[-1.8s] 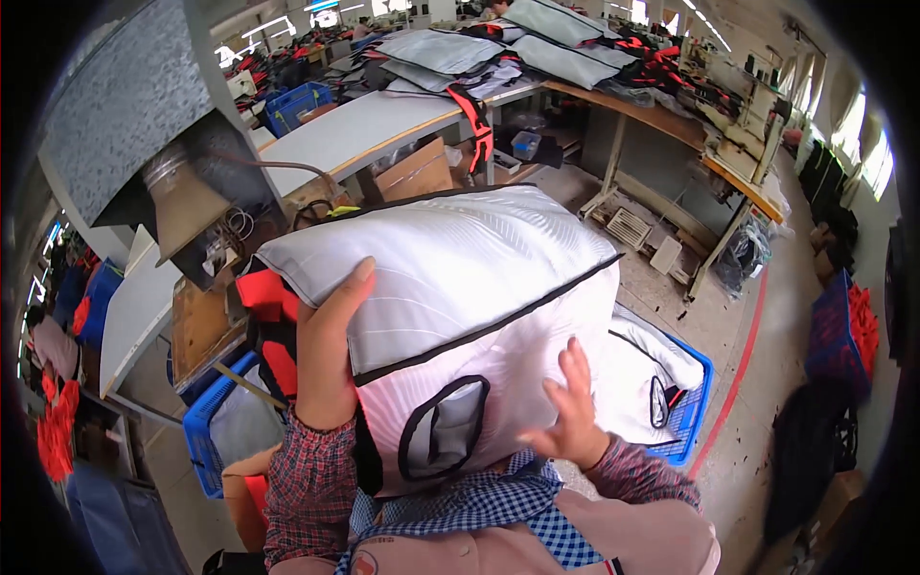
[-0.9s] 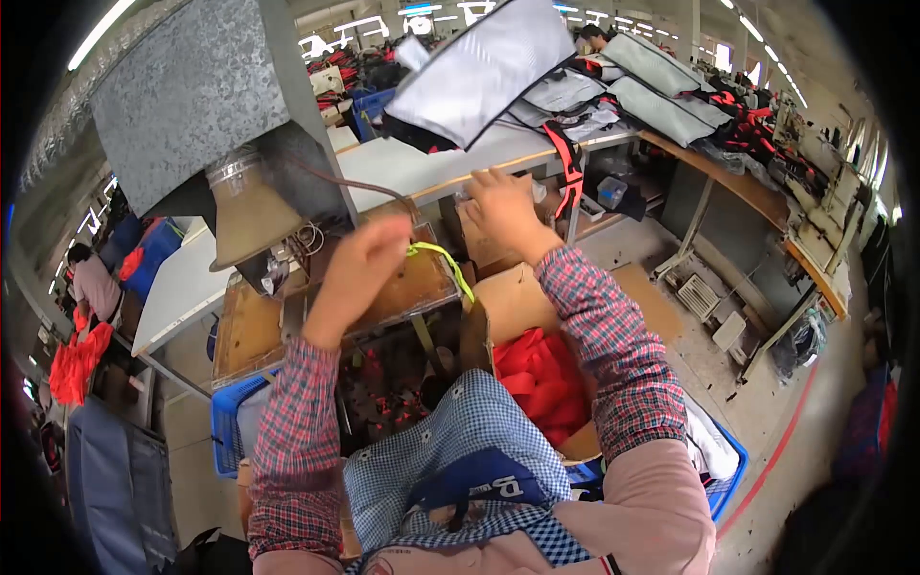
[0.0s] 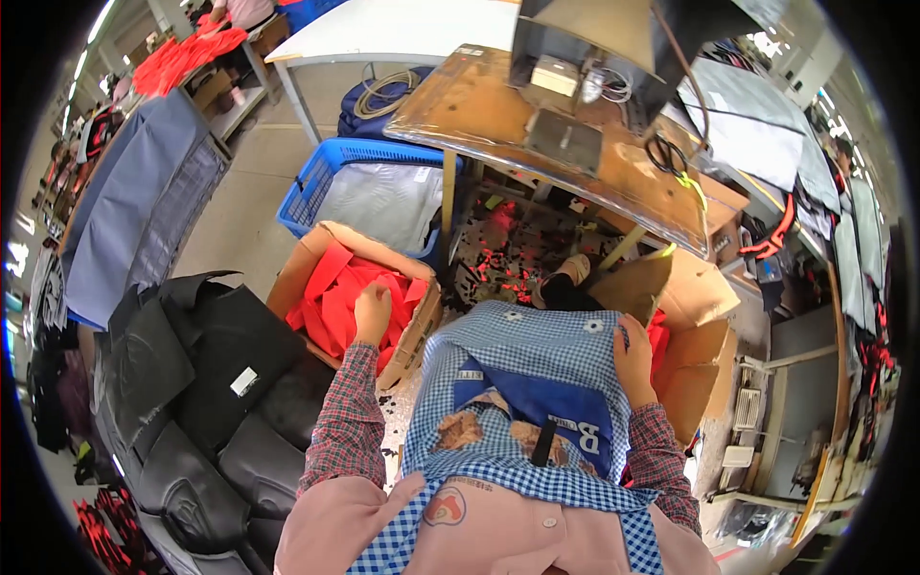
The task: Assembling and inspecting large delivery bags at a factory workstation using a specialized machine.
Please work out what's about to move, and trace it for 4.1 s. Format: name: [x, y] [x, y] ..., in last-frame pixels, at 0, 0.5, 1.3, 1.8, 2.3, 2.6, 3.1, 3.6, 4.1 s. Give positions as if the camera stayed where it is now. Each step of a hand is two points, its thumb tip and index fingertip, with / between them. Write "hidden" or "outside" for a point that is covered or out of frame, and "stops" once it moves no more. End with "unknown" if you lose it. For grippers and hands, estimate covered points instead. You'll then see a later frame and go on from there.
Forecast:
silver-lined red and black delivery bag: [379, 206] [379, 206] [332, 160] [212, 159] [404, 429] [502, 387] [549, 369] [554, 264] [530, 243]
left hand: [389, 290]/[387, 288] [439, 228]/[432, 224] [288, 146]/[278, 160] [107, 84]/[120, 94] [504, 381]/[493, 347] [595, 453]/[592, 395] [543, 233]/[528, 224] [531, 120]/[506, 128] [532, 113]/[513, 120]
right hand: [619, 332]/[623, 321] [621, 337]/[622, 329] [623, 336]/[622, 330] [546, 311]/[540, 288] [538, 278]/[470, 284] [587, 341]/[575, 337] [566, 375]/[558, 321] [602, 149]/[591, 149] [582, 121]/[575, 128]

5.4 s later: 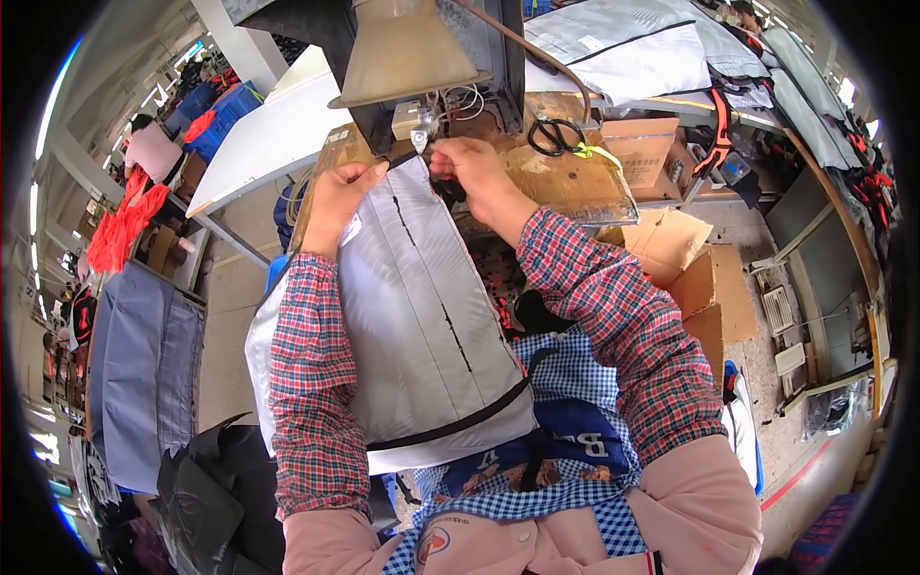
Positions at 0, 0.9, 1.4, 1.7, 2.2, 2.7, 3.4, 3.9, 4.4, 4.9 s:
silver-lined red and black delivery bag: [410, 316] [387, 428] [293, 467] [375, 404] [403, 362] [409, 330] [402, 314] [401, 313] [393, 317] [356, 383]
left hand: [382, 169]/[381, 180] [347, 489]/[340, 425] [139, 490]/[142, 463] [307, 290]/[290, 306] [385, 248]/[363, 253] [398, 196]/[372, 213] [390, 172]/[368, 192] [388, 169]/[363, 190] [366, 171]/[347, 193] [239, 197]/[206, 252]
right hand: [434, 144]/[428, 151] [421, 417]/[425, 406] [285, 448]/[312, 419] [428, 351]/[444, 345] [506, 229]/[492, 233] [436, 168]/[439, 183] [431, 148]/[434, 160] [429, 148]/[429, 159] [447, 121]/[446, 132] [434, 346]/[427, 289]

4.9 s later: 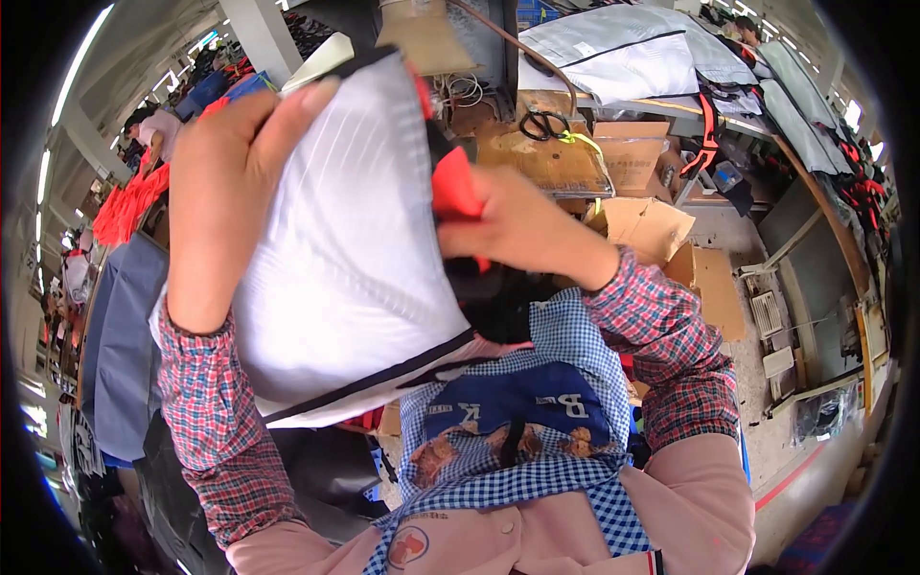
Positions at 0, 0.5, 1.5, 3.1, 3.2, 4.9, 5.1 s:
silver-lined red and black delivery bag: [367, 252] [568, 366] [532, 363] [498, 268] [498, 267] [637, 347] [720, 353]
left hand: [324, 97]/[278, 141] [387, 328]/[374, 308] [458, 267]/[463, 268] [418, 120]/[424, 128] [418, 120]/[424, 128] [686, 270]/[726, 216] [775, 207]/[798, 141]
right hand: [428, 234]/[427, 201] [748, 264]/[739, 268] [483, 233]/[500, 240] [469, 130]/[494, 144] [468, 129]/[495, 143] [734, 386]/[773, 322] [881, 351]/[894, 308]

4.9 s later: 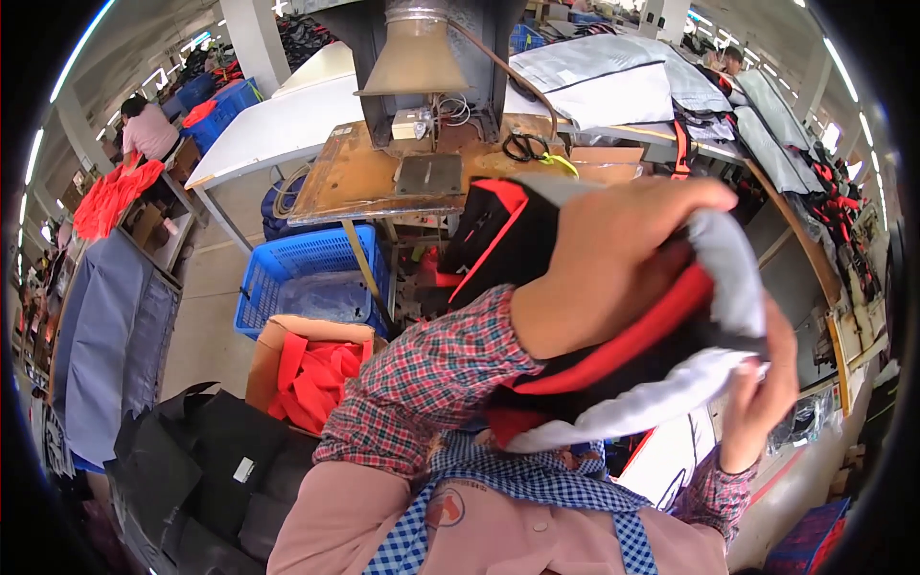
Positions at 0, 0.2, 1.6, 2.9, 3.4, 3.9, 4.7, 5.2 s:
silver-lined red and black delivery bag: [618, 331] [688, 317] [546, 280] [542, 269] [544, 282] [619, 335] [790, 69] [804, 189]
left hand: [659, 260]/[692, 212] [728, 195]/[745, 142] [417, 152]/[420, 161] [310, 148]/[320, 154] [406, 210]/[431, 235] [675, 249]/[673, 243] [584, 231]/[590, 207] [403, 336]/[399, 331]
right hand: [709, 365]/[740, 309] [846, 321]/[855, 285] [493, 153]/[511, 156] [505, 134]/[520, 143] [515, 142]/[527, 146] [727, 414]/[759, 373] [705, 90]/[707, 76] [659, 391]/[661, 385]

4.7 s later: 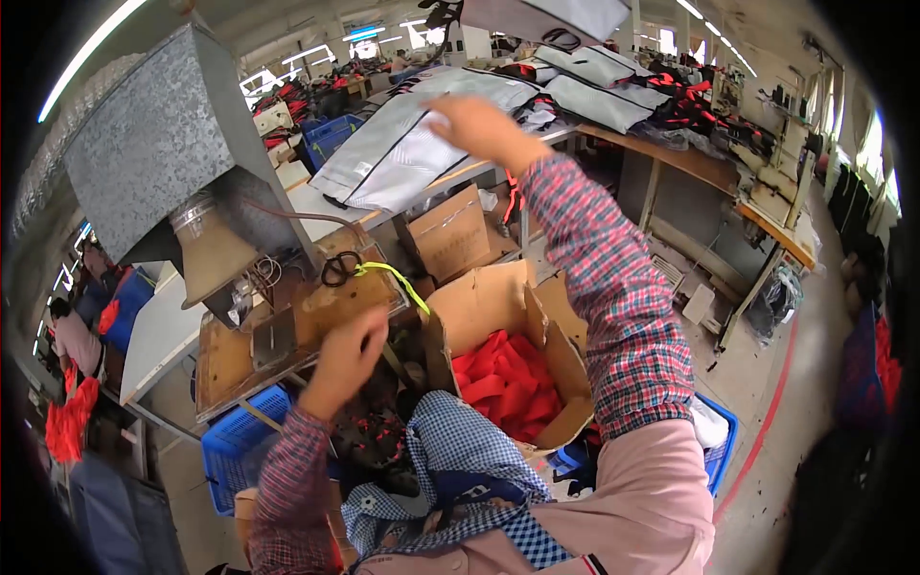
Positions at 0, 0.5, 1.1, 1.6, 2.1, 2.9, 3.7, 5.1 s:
silver-lined red and black delivery bag: [539, 17] [621, 124] hidden hidden hidden hidden hidden hidden
silver-lined red and black delivery bag: [704, 427] [704, 427] [704, 427] [653, 421] [710, 418] [443, 511] [433, 471] [387, 502]
left hand: [382, 343]/[379, 318] [340, 472]/[335, 469] [288, 485]/[289, 487] [312, 447]/[308, 440] [496, 420]/[494, 376] [500, 505]/[510, 485] [423, 505]/[434, 489] [420, 550]/[415, 514]
right hand: [433, 125]/[432, 107] [583, 408]/[583, 400] [596, 479]/[629, 472] [685, 452]/[687, 452] [838, 395]/[833, 367] [586, 151]/[591, 143] [472, 363]/[487, 351] [420, 375]/[428, 365]

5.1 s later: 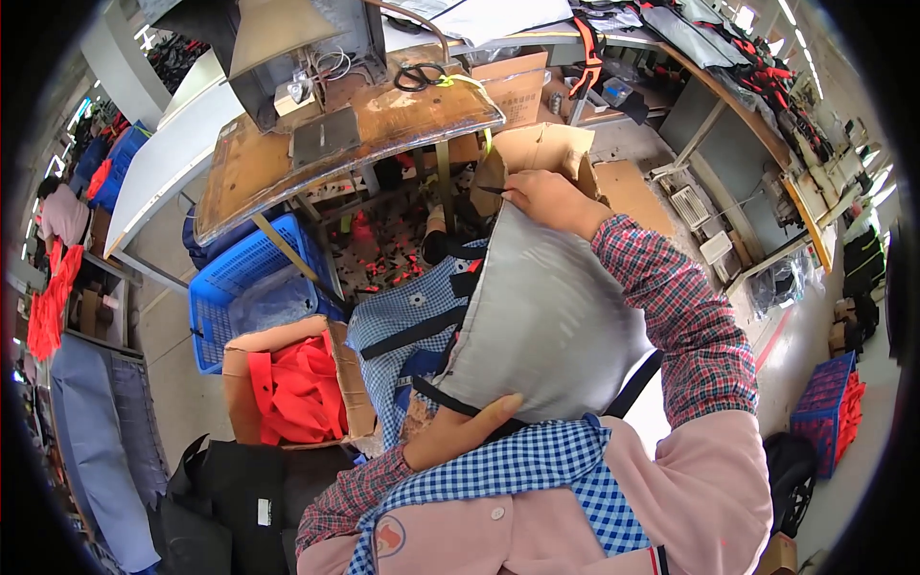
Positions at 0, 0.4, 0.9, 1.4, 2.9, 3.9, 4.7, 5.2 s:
silver-lined red and black delivery bag: [539, 316] [582, 285] [495, 349] [480, 323] [418, 235] [412, 242] [466, 280] [523, 243]
left hand: [511, 403]/[499, 356] [553, 436]/[556, 376] [510, 477]/[510, 434] [453, 463]/[463, 421] [290, 111]/[297, 119] [203, 208]/[213, 220] [434, 327]/[435, 309] [620, 232]/[616, 213]
right hand: [507, 197]/[513, 191] [612, 109]/[616, 113] [360, 245]/[368, 234] [406, 185]/[421, 181] [344, 98]/[364, 98] [346, 91]/[364, 94] [484, 206]/[470, 170] [682, 295]/[696, 259]

